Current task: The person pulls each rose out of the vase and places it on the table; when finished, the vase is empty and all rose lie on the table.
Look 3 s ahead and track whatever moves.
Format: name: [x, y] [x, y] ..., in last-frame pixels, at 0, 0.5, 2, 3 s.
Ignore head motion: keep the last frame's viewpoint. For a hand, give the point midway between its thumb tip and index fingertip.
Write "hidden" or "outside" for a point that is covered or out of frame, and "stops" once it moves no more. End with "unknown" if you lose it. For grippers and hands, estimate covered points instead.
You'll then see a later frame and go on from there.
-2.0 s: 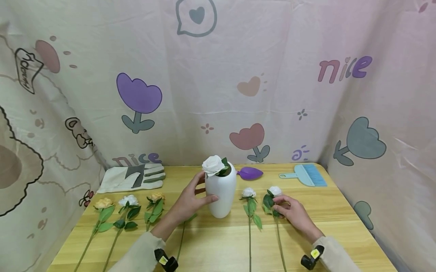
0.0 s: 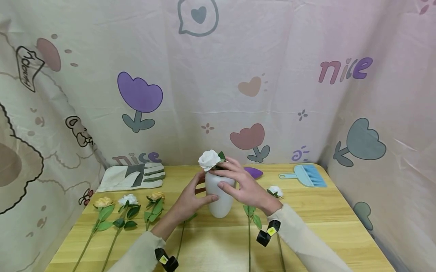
large white rose: [211, 160] [225, 149] [334, 130] [306, 193]
right hand: [210, 180] [221, 165] [319, 142] [300, 204]

